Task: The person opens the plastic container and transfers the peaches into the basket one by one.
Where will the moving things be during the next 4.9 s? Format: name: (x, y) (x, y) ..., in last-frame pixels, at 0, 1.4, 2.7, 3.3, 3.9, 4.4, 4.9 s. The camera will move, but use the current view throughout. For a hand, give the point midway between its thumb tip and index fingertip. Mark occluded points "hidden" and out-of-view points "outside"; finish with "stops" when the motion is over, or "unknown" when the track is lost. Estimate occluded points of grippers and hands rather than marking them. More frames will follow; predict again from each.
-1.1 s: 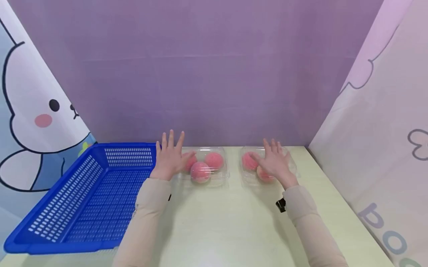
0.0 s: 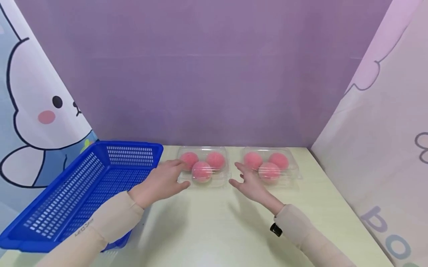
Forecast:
left hand: (189, 175) (186, 166) stops
right hand: (232, 171) (221, 168) stops

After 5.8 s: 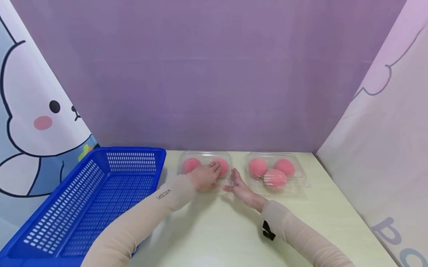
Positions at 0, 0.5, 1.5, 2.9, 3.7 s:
left hand: (218, 176) (219, 173) (217, 176) (222, 162) (203, 140)

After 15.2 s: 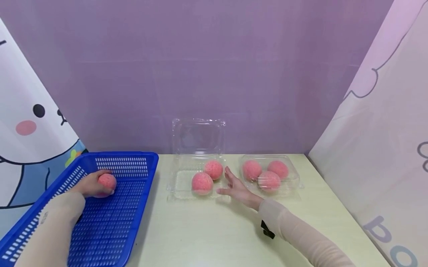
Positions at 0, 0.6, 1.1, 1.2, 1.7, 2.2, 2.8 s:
left hand: (109, 182) (108, 182) (108, 179) (108, 177) (118, 170) (145, 162) unknown

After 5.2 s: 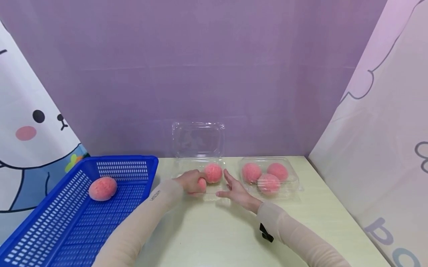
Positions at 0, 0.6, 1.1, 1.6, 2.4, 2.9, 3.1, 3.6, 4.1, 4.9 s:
pink peach: (197, 185) (196, 184) (196, 178) (197, 176) (200, 177) (189, 176) (183, 177) (169, 177) (155, 175) (131, 173)
left hand: (204, 187) (203, 186) (201, 182) (201, 179) (204, 182) (193, 179) (188, 180) (173, 180) (161, 176) (137, 172)

